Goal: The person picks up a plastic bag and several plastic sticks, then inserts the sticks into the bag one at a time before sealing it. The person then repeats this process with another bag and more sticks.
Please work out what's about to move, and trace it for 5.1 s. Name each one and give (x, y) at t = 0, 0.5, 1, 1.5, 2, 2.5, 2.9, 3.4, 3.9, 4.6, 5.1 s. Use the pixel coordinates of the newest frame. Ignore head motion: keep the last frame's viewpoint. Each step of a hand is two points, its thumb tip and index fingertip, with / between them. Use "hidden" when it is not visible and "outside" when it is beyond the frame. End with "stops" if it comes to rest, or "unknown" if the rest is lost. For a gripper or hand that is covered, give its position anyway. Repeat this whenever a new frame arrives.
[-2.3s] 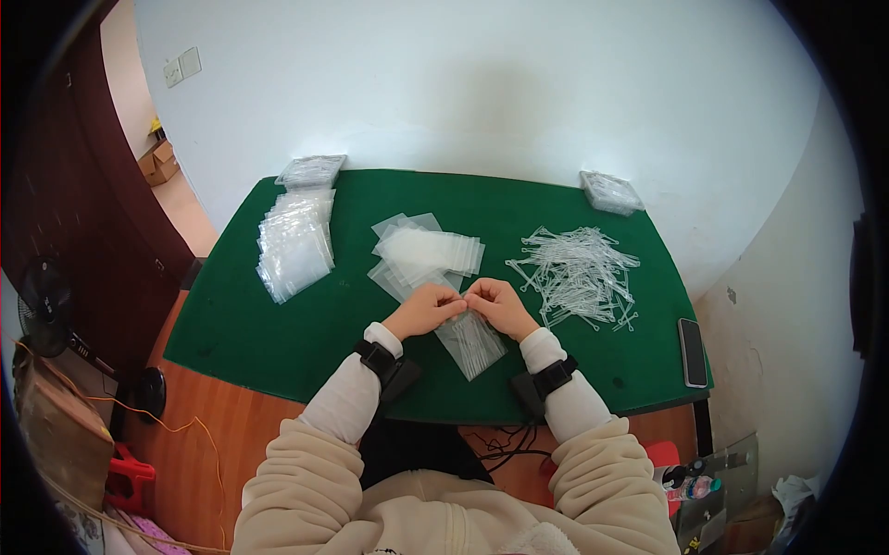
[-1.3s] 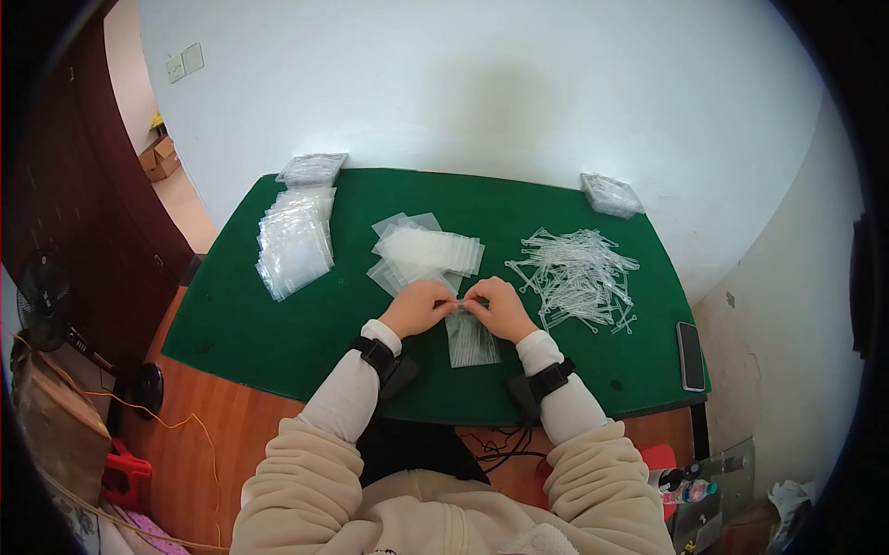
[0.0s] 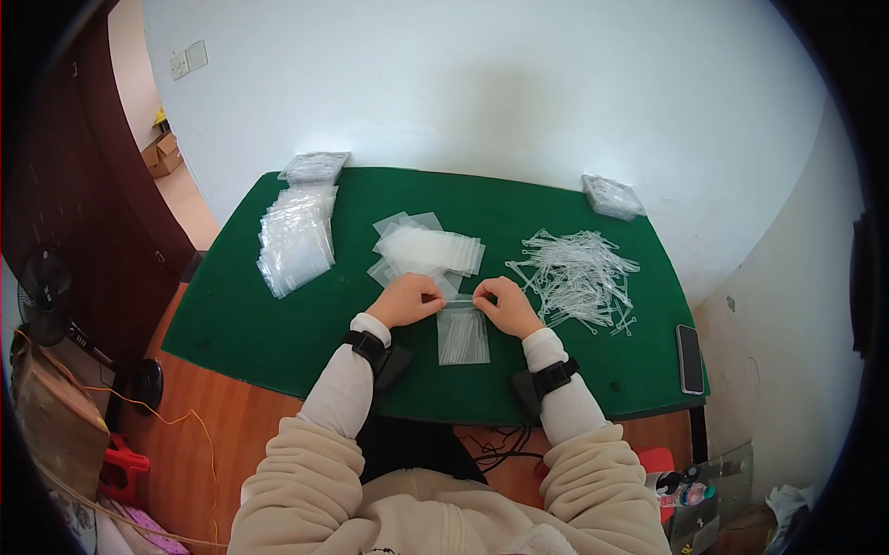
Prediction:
left hand: (441, 303)/(435, 301) (453, 313)/(447, 310) (447, 309)/(443, 306) (444, 309)/(439, 306) (445, 308)/(442, 305) (450, 310)/(445, 306) (457, 312)/(453, 308) (441, 301)/(437, 299) (454, 313)/(447, 309) (442, 305)/(438, 303) (454, 312)/(450, 308)
right hand: (477, 301)/(480, 298) (464, 310)/(468, 308) (469, 307)/(472, 305) (468, 310)/(470, 307) (472, 306)/(476, 304) (467, 305)/(471, 302) (465, 306)/(469, 303) (474, 301)/(477, 299) (463, 314)/(466, 311) (478, 303)/(478, 301) (465, 309)/(468, 306)

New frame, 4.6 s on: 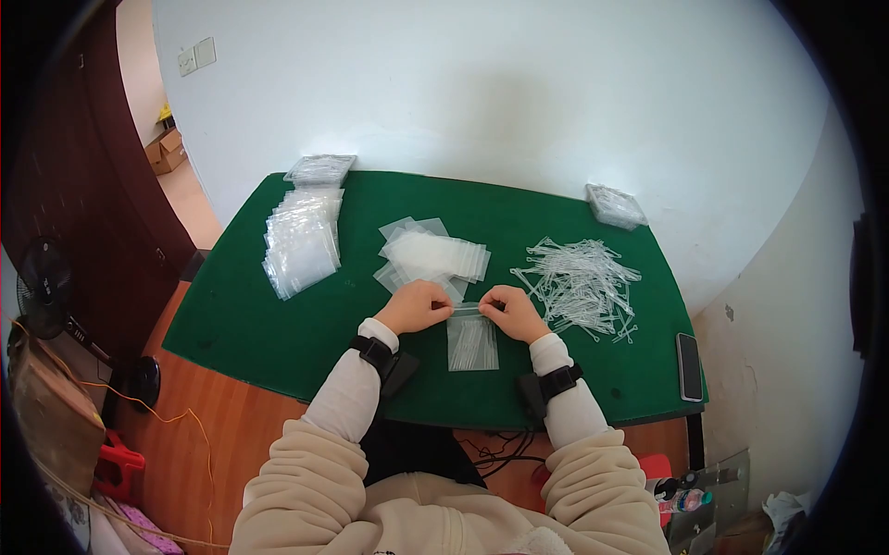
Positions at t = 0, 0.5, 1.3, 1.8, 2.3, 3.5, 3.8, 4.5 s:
left hand: (449, 311)/(444, 308) (460, 318)/(456, 314) (454, 313)/(449, 310) (460, 312)/(455, 310) (461, 305)/(455, 304) (469, 318)/(475, 312) (465, 311)/(466, 313) (469, 311)/(462, 320)

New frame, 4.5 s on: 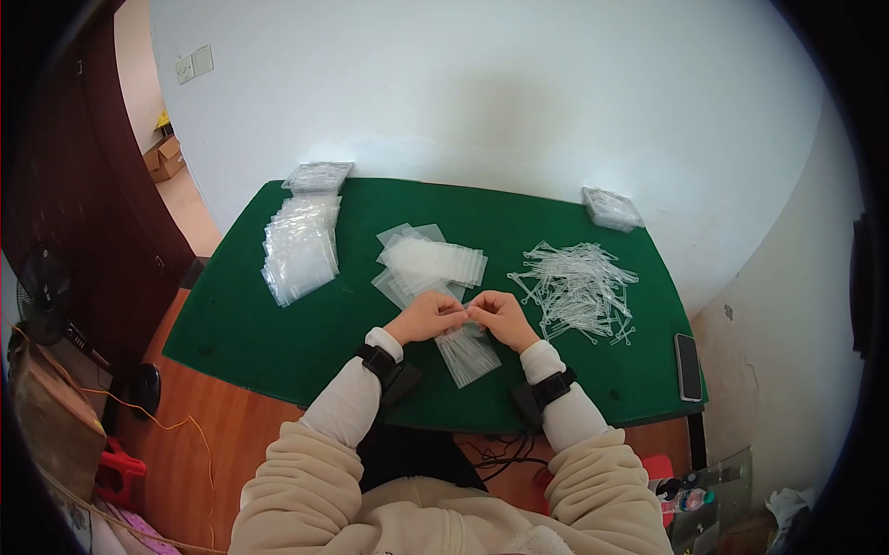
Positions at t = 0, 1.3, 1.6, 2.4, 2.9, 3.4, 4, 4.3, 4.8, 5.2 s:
clear zip bag filled with plastic sticks: (465, 351) (480, 350) (477, 348) (468, 357) (484, 338) (490, 332) (473, 351) (460, 323) (477, 307) (488, 302)
left hand: (466, 316)/(459, 325) (459, 321)/(450, 320) (456, 318)/(450, 318) (462, 322)/(454, 321) (459, 312)/(456, 317) (457, 314)/(454, 320) (467, 321)/(457, 325) (455, 300)/(444, 308) (461, 304)/(452, 312) (455, 292)/(455, 289)
right hand: (469, 310)/(469, 312) (468, 321)/(470, 317) (476, 316)/(477, 313) (469, 315)/(470, 317) (489, 297)/(488, 301) (497, 289)/(496, 296) (471, 306)/(471, 308) (472, 306)/(473, 308) (510, 277)/(509, 286) (514, 276)/(510, 287)

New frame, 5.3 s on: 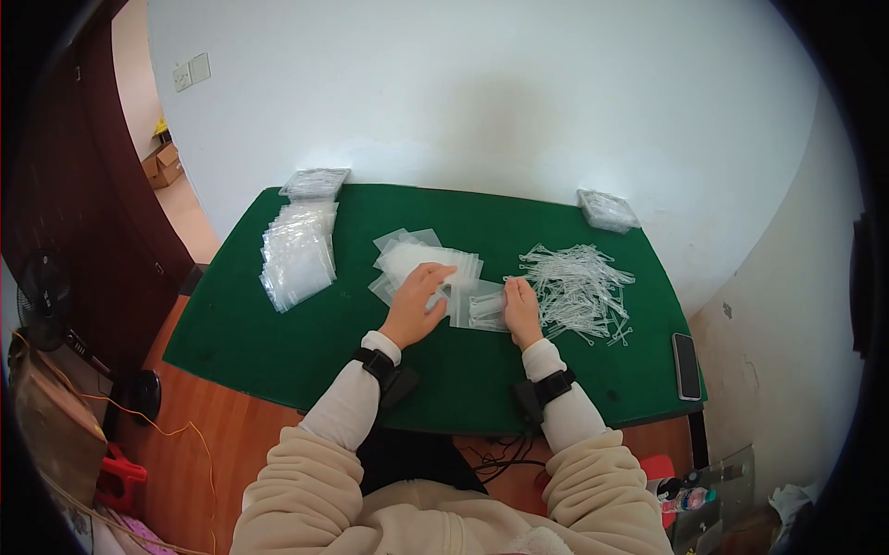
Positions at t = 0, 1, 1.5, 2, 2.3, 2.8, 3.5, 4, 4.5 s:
clear zip bag filled with plastic sticks: (481, 305) (459, 299) (450, 316) (308, 286) stops
clear plastic stick with ring end: hidden hidden hidden hidden hidden (532, 281) (473, 289) (441, 283) (463, 296)
left hand: (452, 295)/(453, 288) (435, 282)/(434, 289) (418, 301)/(415, 310) (298, 293)/(291, 300) (296, 290)/(276, 280) (318, 285)/(288, 254) (468, 284)/(477, 283) (446, 288)/(455, 292) (466, 293)/(476, 302)
right hand: (509, 280)/(505, 291) (490, 288)/(491, 302) (494, 286)/(499, 299) (528, 294)/(551, 278) (529, 290)/(545, 278) (532, 273)/(538, 274) (489, 299)/(493, 292) (512, 297)/(511, 294) (511, 288)/(512, 286)

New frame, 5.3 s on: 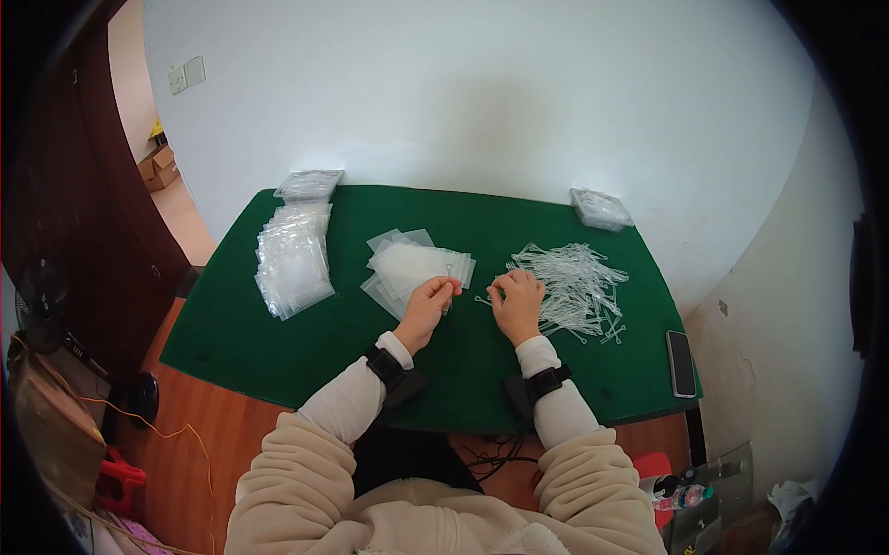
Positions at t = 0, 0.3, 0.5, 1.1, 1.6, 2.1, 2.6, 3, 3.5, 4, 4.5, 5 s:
clear plastic stick with ring end: (447, 284) (451, 294) (449, 296) (447, 292) (444, 294) (443, 296) (445, 296) (450, 289) (465, 302) (452, 292) (444, 284) (445, 289)
clear plastic stick with ring end: (493, 304) (493, 302) (484, 296) (458, 296) (448, 298) (445, 301) (446, 301) (457, 289) (467, 299) (452, 292) (444, 284) (445, 289)
left hand: (449, 283)/(456, 286) (455, 296)/(461, 295) (457, 300)/(462, 296) (443, 285)/(452, 283) (436, 280)/(455, 283) (434, 280)/(451, 284) (436, 280)/(451, 288) (439, 280)/(450, 291) (466, 300)/(472, 314) (454, 289)/(466, 294) (444, 280)/(458, 283) (443, 283)/(457, 287)
right hand: (494, 288)/(497, 286) (489, 287)/(494, 284) (479, 292)/(483, 289) (464, 306)/(467, 300) (458, 311)/(459, 304) (452, 318)/(454, 311) (454, 318)/(456, 312) (465, 300)/(466, 291) (475, 292)/(473, 284) (497, 302)/(498, 296) (505, 302)/(505, 298) (485, 290)/(480, 286)

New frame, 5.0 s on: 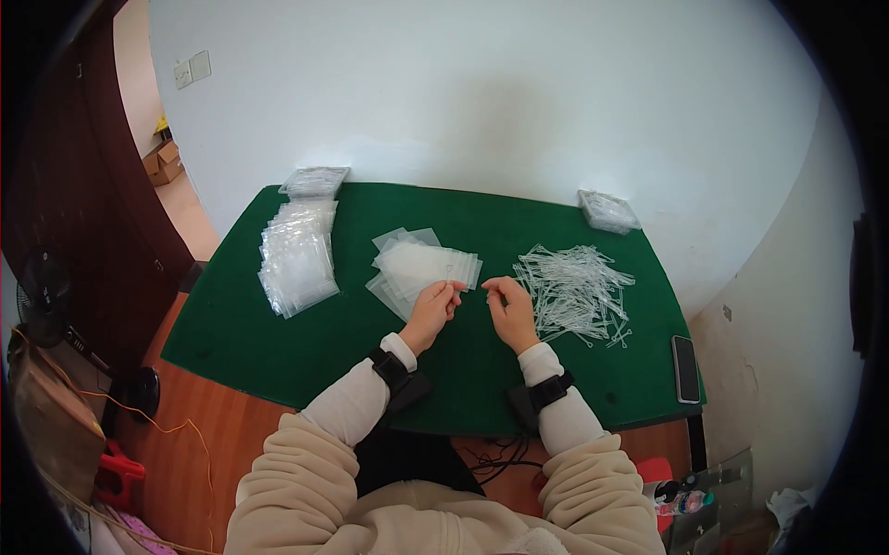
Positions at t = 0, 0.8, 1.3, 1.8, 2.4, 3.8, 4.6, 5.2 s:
clear plastic stick with ring end: (451, 290) (473, 313) (458, 297) (457, 295) (454, 291) (474, 310) (460, 297) (443, 281)
clear plastic stick with ring end: (451, 290) (473, 313) (458, 297) (457, 295) (454, 291) (474, 310) (460, 297) (443, 281)
clear plastic stick with ring end: (490, 291) (476, 307) (458, 297) (457, 295) (454, 291) (474, 310) (460, 297) (443, 281)
clear plastic stick with ring end: hidden hidden (503, 306) (504, 307) (485, 290) (478, 302) (461, 297) (443, 281)
left hand: (450, 284)/(464, 288) (477, 307)/(490, 317) (462, 294)/(472, 302) (457, 293)/(469, 298) (454, 290)/(466, 296) (476, 308)/(487, 317) (462, 293)/(473, 301) (445, 281)/(458, 284)
right hand: (492, 292)/(487, 288) (484, 294)/(483, 288) (503, 295)/(506, 286) (509, 305)/(509, 304) (486, 296)/(482, 285) (483, 294)/(482, 288) (522, 299)/(517, 298) (522, 293)/(518, 293)

